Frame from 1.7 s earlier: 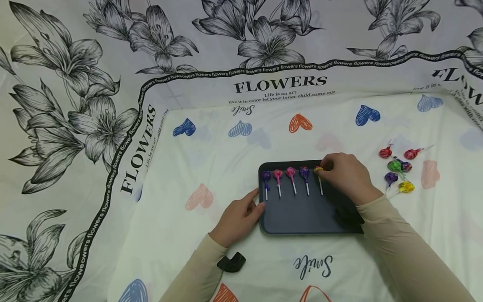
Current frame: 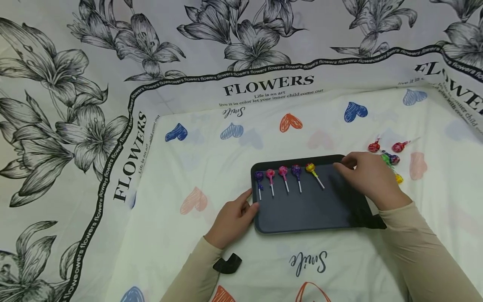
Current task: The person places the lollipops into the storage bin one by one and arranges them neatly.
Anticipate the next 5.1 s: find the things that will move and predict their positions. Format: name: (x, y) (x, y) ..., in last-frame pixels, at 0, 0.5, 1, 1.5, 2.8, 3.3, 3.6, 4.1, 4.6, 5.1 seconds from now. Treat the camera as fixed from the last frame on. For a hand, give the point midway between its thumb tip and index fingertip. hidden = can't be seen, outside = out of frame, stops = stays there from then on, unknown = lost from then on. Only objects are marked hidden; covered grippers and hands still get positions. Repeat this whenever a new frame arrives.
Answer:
purple lollipop: (377, 173) (377, 173) (377, 173) (381, 171) (360, 155) (339, 161) (330, 166) stops
right hand: (334, 165) (353, 162) (377, 165) (377, 171) (355, 154) (334, 162) (326, 167) (324, 168) (323, 169) (328, 166)

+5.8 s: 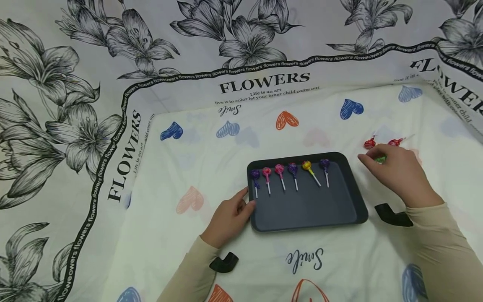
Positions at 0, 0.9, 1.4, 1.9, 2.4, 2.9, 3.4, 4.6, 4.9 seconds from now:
yellow lollipop: hidden (388, 176) (387, 176) (361, 173) (313, 181) (286, 188) (263, 200) stops
right hand: (360, 158) (390, 176) (387, 178) (358, 172) (309, 183) (281, 191) (259, 202) stops

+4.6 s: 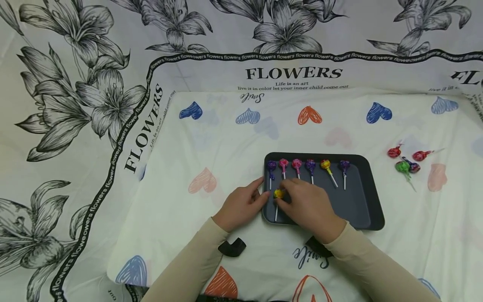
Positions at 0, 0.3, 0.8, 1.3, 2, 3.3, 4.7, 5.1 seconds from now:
green lollipop: (403, 168) (403, 168) (403, 168) (403, 168) (408, 165) (403, 167) (345, 172) (325, 180)
right hand: (274, 197) (276, 198) (297, 188) (382, 157) (401, 165) (402, 168) (340, 172) (319, 181)

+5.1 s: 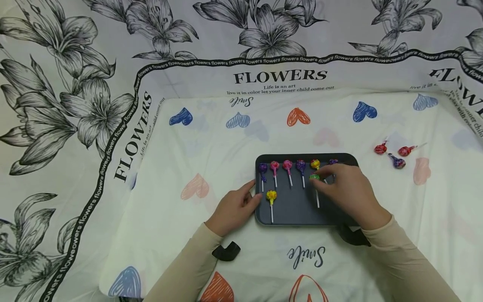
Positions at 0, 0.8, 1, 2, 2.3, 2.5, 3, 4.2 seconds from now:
green lollipop: (315, 180) (289, 195) stops
right hand: (309, 181) (284, 196) (282, 196) (282, 197) (284, 196) (286, 195) (304, 185) (391, 159)

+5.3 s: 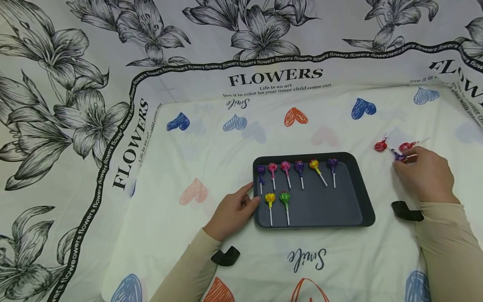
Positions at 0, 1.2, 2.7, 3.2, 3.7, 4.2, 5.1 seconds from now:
purple lollipop: (399, 157) (399, 150) (325, 187) (304, 195) (297, 198) stops
right hand: (402, 161) (399, 146) (319, 188) (299, 194) (291, 199) (294, 198) (380, 144)

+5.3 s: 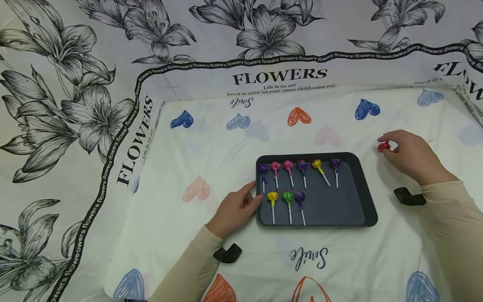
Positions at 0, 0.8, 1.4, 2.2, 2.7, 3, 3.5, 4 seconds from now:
red lollipop: (384, 147) (385, 147) (383, 146) (356, 163) (335, 183) (326, 190) (320, 196) (312, 199)
right hand: (380, 146) (382, 151) (378, 150) (349, 165) (328, 187) (321, 195) (316, 200) (345, 175)

